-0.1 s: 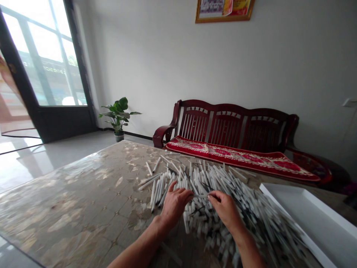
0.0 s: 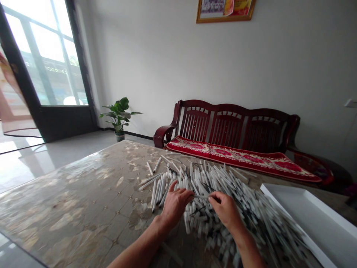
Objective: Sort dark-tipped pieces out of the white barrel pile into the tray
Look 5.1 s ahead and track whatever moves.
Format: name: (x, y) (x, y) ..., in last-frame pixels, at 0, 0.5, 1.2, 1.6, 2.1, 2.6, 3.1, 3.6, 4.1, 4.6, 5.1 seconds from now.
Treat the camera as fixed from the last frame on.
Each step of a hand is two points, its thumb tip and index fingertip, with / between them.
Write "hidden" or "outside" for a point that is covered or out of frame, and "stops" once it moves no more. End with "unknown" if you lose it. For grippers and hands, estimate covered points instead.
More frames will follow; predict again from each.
bunch of dark-tipped pen refills: (212, 197) (222, 189) hidden hidden hidden hidden hidden hidden hidden hidden hidden
white pen barrel: (188, 195) (175, 184) (165, 180) hidden hidden hidden hidden hidden hidden hidden hidden
left hand: (193, 197)/(193, 198) (177, 185)/(178, 186) (165, 175)/(169, 176) (160, 175)/(162, 177) (175, 216)/(180, 219) (174, 199)/(178, 184) (177, 204)/(179, 190) (177, 211)/(181, 208) (179, 179)/(181, 182) (187, 182)/(185, 177) (182, 178)/(182, 177)
right hand: (210, 197)/(207, 199) (229, 190)/(228, 194) (175, 256)/(175, 247) (189, 225)/(188, 229) (199, 202)/(196, 200) (197, 205)/(191, 203) (194, 207)/(188, 208) stops

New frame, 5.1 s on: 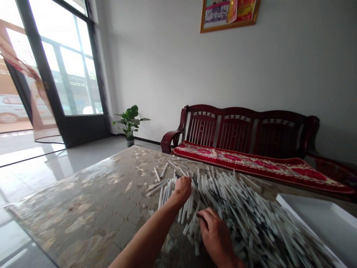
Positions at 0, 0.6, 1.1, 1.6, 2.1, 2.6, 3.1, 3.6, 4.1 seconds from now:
left hand: (189, 185)/(189, 184) (178, 188)/(181, 187) (172, 186)/(177, 182) (170, 183)/(172, 176) (168, 187)/(173, 187) (171, 195)/(174, 188) (169, 200)/(174, 200) (171, 203)/(178, 202) (184, 204)/(187, 201)
right hand: (204, 217)/(196, 218) (208, 212)/(203, 211) (205, 213)/(200, 213) (195, 213)/(189, 208) (181, 187)/(175, 182) (187, 182)/(183, 180) (185, 186)/(179, 186) (185, 188)/(181, 186) (195, 194)/(192, 193)

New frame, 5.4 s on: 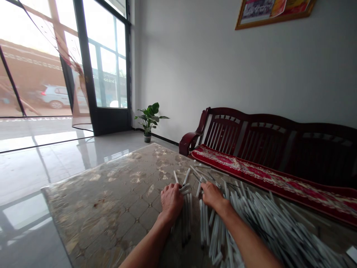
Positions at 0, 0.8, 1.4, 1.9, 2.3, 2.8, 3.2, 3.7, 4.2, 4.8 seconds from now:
white pen barrel: hidden hidden hidden (199, 195) (230, 219) (250, 230) (244, 229) (248, 234) stops
left hand: (179, 194)/(181, 189) (176, 189)/(179, 186) (185, 181)/(183, 179) (197, 192)/(197, 194) (234, 213)/(230, 214) (261, 237)/(254, 231) (249, 228)/(241, 226) (251, 233)/(243, 229) (252, 234)/(244, 229) (253, 236)/(245, 230)
right hand: (206, 194)/(201, 190) (207, 196)/(201, 193) (216, 199)/(210, 193) (264, 262)/(246, 241) (259, 247)/(247, 239) (264, 240)/(254, 251) (267, 250)/(260, 245) (271, 251)/(263, 245) (277, 249)/(264, 243) (272, 248)/(262, 253)

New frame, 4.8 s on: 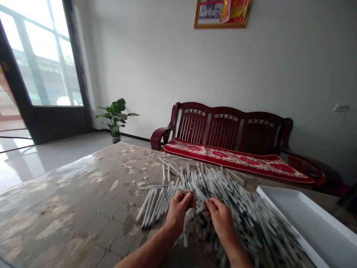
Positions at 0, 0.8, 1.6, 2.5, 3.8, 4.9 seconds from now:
white pen barrel: (193, 194) (192, 194) (200, 199) (207, 198) (194, 199) (148, 197)
left hand: (193, 194)/(191, 194) (191, 190)/(189, 195) (196, 192)/(199, 198) (204, 202)/(208, 212) (197, 195)/(198, 189) (151, 199)/(149, 193)
right hand: (207, 198)/(203, 205) (208, 199)/(206, 200) (211, 198)/(204, 197) (217, 191)/(211, 191) (211, 200)/(210, 203) (212, 201)/(209, 197)

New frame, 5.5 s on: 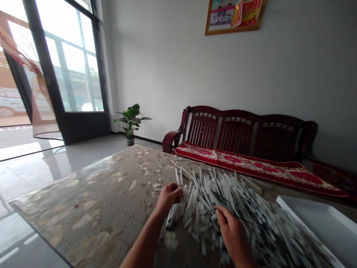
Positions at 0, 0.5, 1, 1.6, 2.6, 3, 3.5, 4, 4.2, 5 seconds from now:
bunch of dark-tipped pen refills: (222, 203) (218, 212) (225, 204) (224, 205) (225, 201) stops
white pen barrel: (180, 194) (205, 207) (179, 199) (217, 208) (205, 204) (204, 202) (209, 201) stops
left hand: (184, 188)/(182, 191) (204, 194)/(201, 198) (178, 201)/(178, 203) (211, 214)/(214, 219) (200, 195)/(199, 193) (200, 195)/(198, 195) (201, 194)/(199, 196) (203, 195)/(199, 196) stops
right hand: (217, 211)/(213, 210) (210, 214)/(209, 225) (234, 205)/(228, 213) (222, 205)/(221, 215) (232, 205)/(228, 215) (221, 208)/(220, 221) (225, 208)/(221, 207) (226, 205)/(222, 207) (224, 206)/(222, 209) (225, 205)/(221, 210)

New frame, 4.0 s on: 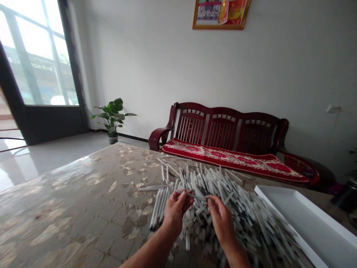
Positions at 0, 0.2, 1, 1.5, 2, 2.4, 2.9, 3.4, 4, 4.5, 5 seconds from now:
bunch of dark-tipped pen refills: (206, 195) (206, 196) (207, 197) (207, 195) (212, 193) (216, 196) (213, 195) (211, 195) (210, 196) (210, 195) (205, 200)
white pen barrel: (194, 196) (194, 197) (194, 196) (186, 191) (177, 185) (176, 184) (157, 188) hidden hidden hidden hidden
white pen barrel: hidden hidden hidden hidden hidden hidden hidden (165, 201) (202, 203) (198, 201) (189, 199)
left hand: (188, 191)/(184, 193) (188, 191)/(184, 192) (189, 191)/(186, 193) (184, 186)/(182, 190) (174, 183)/(174, 185) (185, 185)/(182, 180) (157, 190)/(158, 190) (162, 205)/(165, 197) (199, 209)/(202, 213) (199, 196)/(201, 206) (184, 188)/(182, 186)
right hand: (209, 199)/(205, 201) (208, 200)/(205, 203) (208, 199)/(205, 204) (210, 202)/(208, 196) (224, 196)/(222, 198) (229, 198)/(228, 194) (224, 200)/(222, 195) (220, 200)/(216, 196) (206, 202)/(204, 203) (217, 197)/(213, 199) (204, 204)/(202, 219)

